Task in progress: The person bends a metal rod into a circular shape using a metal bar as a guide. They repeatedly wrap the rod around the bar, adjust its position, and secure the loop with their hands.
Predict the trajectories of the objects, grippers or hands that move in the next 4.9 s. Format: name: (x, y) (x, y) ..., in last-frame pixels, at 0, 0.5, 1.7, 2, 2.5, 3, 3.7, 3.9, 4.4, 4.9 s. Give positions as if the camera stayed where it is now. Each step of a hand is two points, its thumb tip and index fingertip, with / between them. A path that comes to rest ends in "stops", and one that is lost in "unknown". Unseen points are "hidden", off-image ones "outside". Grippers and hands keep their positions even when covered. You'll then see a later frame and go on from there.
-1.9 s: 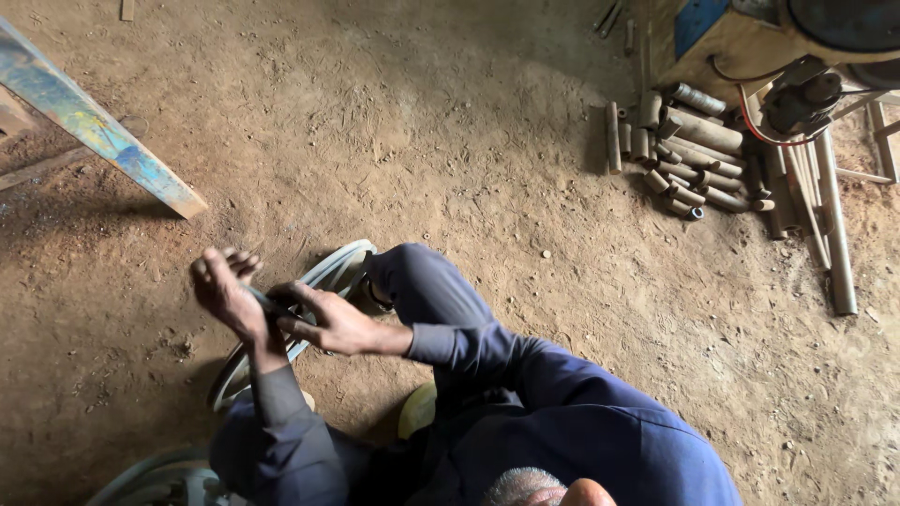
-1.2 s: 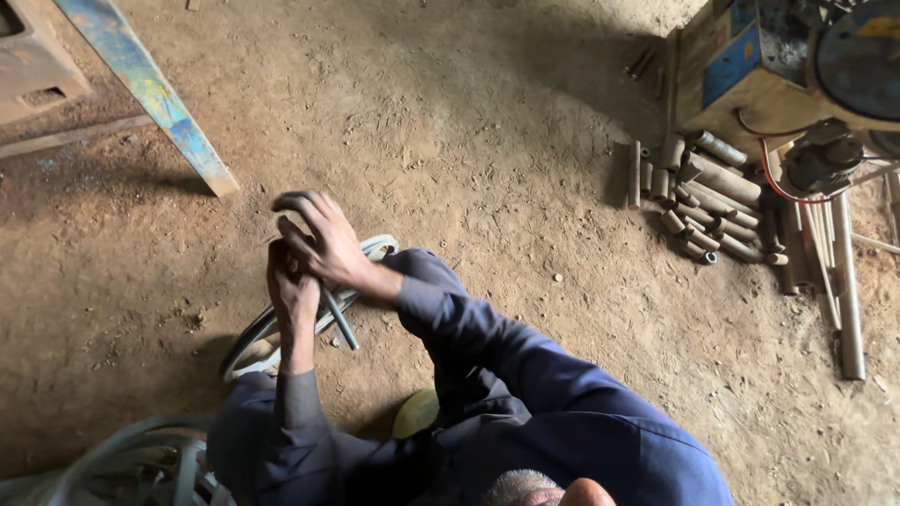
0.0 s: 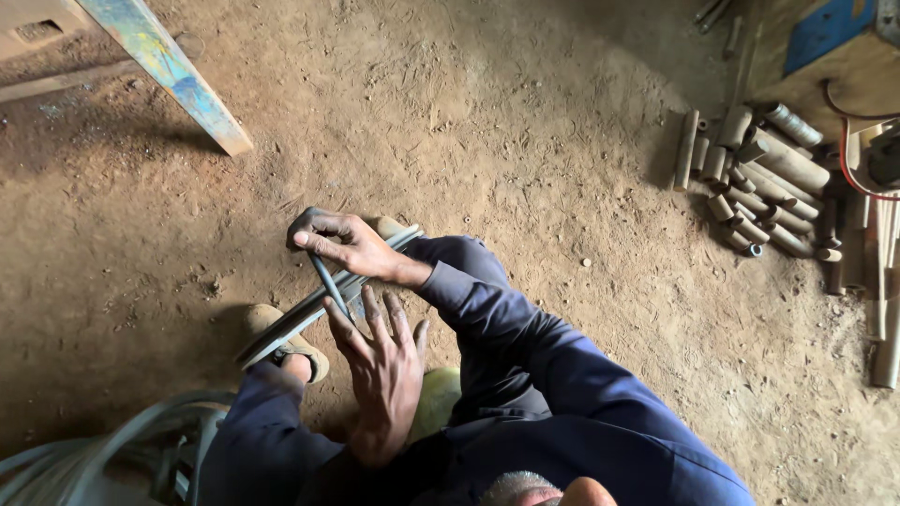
metal rod T-handle tool: (332, 288) (328, 275) (337, 326) (342, 327) (330, 312) (316, 285) (314, 274) (316, 278) (324, 280) (331, 275)
left hand: (425, 321)/(385, 296) (374, 307)/(349, 295) (207, 246)/(231, 246) (276, 210)/(287, 216) (293, 251)/(288, 263) (313, 282)/(294, 270) (335, 285)/(310, 256) (330, 277)/(310, 251) (342, 292)/(322, 250) (342, 256)/(320, 263)
right hand: (301, 241)/(298, 246) (315, 219)/(309, 224) (387, 363)/(379, 367) (385, 387)/(365, 390) (358, 361)/(343, 364) (339, 324)/(331, 324) (331, 307)/(335, 310) (330, 309)/(335, 312) (333, 309)/(341, 308) (347, 283)/(334, 255)

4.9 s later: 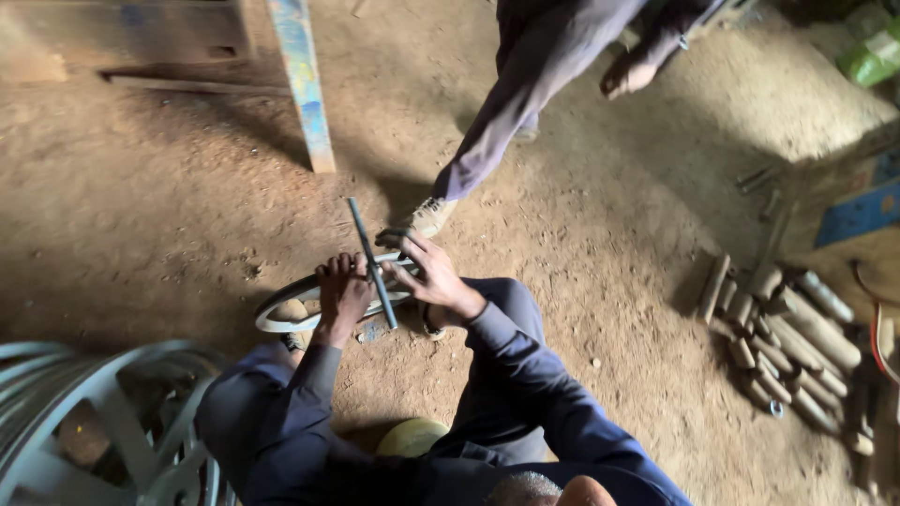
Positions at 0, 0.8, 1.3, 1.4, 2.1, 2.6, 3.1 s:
light blue spoked metal wheel: (345, 294) (331, 307) (329, 311) stops
left hand: (382, 263)/(361, 264) (377, 257)/(348, 238) (369, 265)/(341, 241) (370, 264)/(342, 240) (373, 264)/(341, 236) (368, 258)/(342, 249) (376, 262)/(350, 237)
right hand: (383, 274)/(381, 250) (386, 290)/(362, 238) (381, 283)/(355, 236) (382, 282)/(358, 235) (381, 287)/(356, 237) (376, 285)/(356, 238) (341, 278)/(373, 235)

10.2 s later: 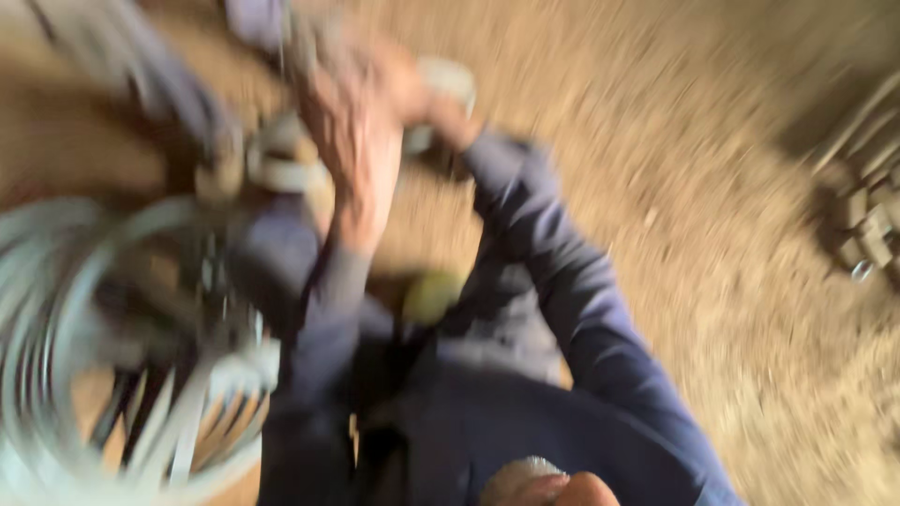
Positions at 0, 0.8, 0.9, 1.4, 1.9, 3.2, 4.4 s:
metal rod T-handle tool: hidden (302, 82) (308, 82) (324, 84) (289, 114) (353, 115) (319, 109)
left hand: (367, 93)/(343, 74) (339, 132)/(316, 85) (341, 135)/(321, 90) (327, 135)/(322, 86) (262, 95)/(235, 91) (345, 121)/(325, 107) (321, 96)/(289, 63)
right hand: (323, 106)/(288, 34) (316, 117)/(292, 75) (320, 112)/(293, 74) (330, 89)/(302, 48) (314, 105)/(315, 85) (343, 137)/(341, 94) (320, 113)/(327, 76)

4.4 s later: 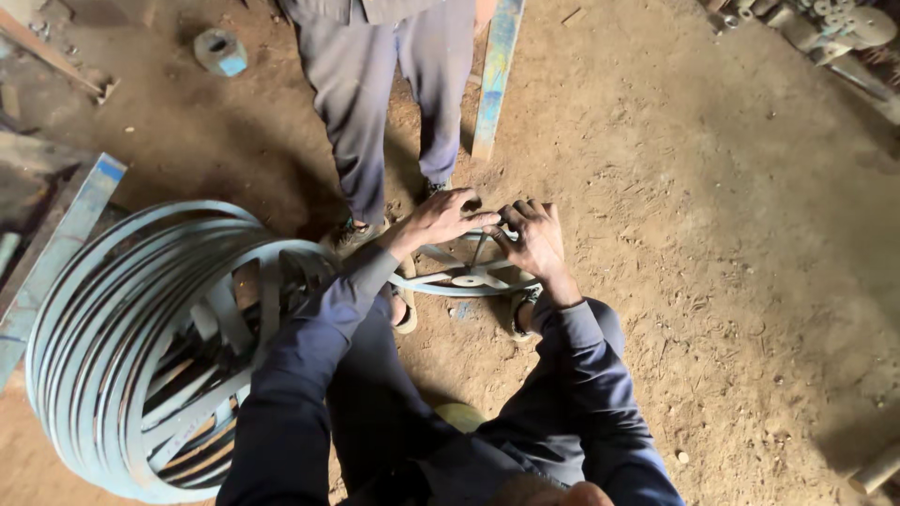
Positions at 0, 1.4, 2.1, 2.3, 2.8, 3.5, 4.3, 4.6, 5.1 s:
metal rod T-handle tool: (487, 228) (475, 238) (481, 232) (477, 233) (472, 235) (482, 237) (473, 244) (482, 244) (474, 243)
left hand: (498, 220)/(480, 197) (480, 211)/(462, 204) (482, 202)/(461, 197) (478, 205)/(458, 195) (476, 195)/(457, 194) (552, 182)/(534, 182) (591, 274)/(574, 257) (506, 226)/(517, 217) (483, 192)/(475, 180)
right hand: (488, 230)/(503, 213) (489, 253)/(484, 239) (502, 250)/(489, 224) (498, 253)/(484, 225) (493, 251)/(482, 227) (430, 304)/(433, 297) (401, 269)/(402, 235) (455, 331)/(443, 316) (491, 259)/(485, 232)

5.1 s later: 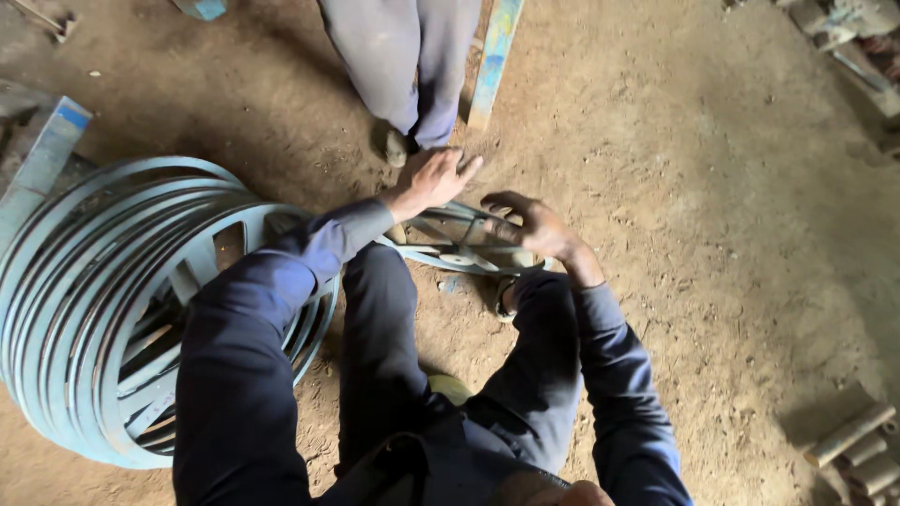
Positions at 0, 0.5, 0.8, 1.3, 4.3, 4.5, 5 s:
left hand: (484, 159)/(476, 146) (489, 149)/(474, 142) (511, 133)/(488, 139) (567, 166)/(547, 163) (570, 147)/(548, 155) (584, 178)/(563, 180) (602, 229)/(584, 221)
right hand: (490, 230)/(485, 202) (467, 230)/(463, 191) (467, 230)/(465, 202) (414, 260)/(421, 255) (416, 294)/(410, 275) (397, 282)/(390, 264) (413, 269)/(406, 255)

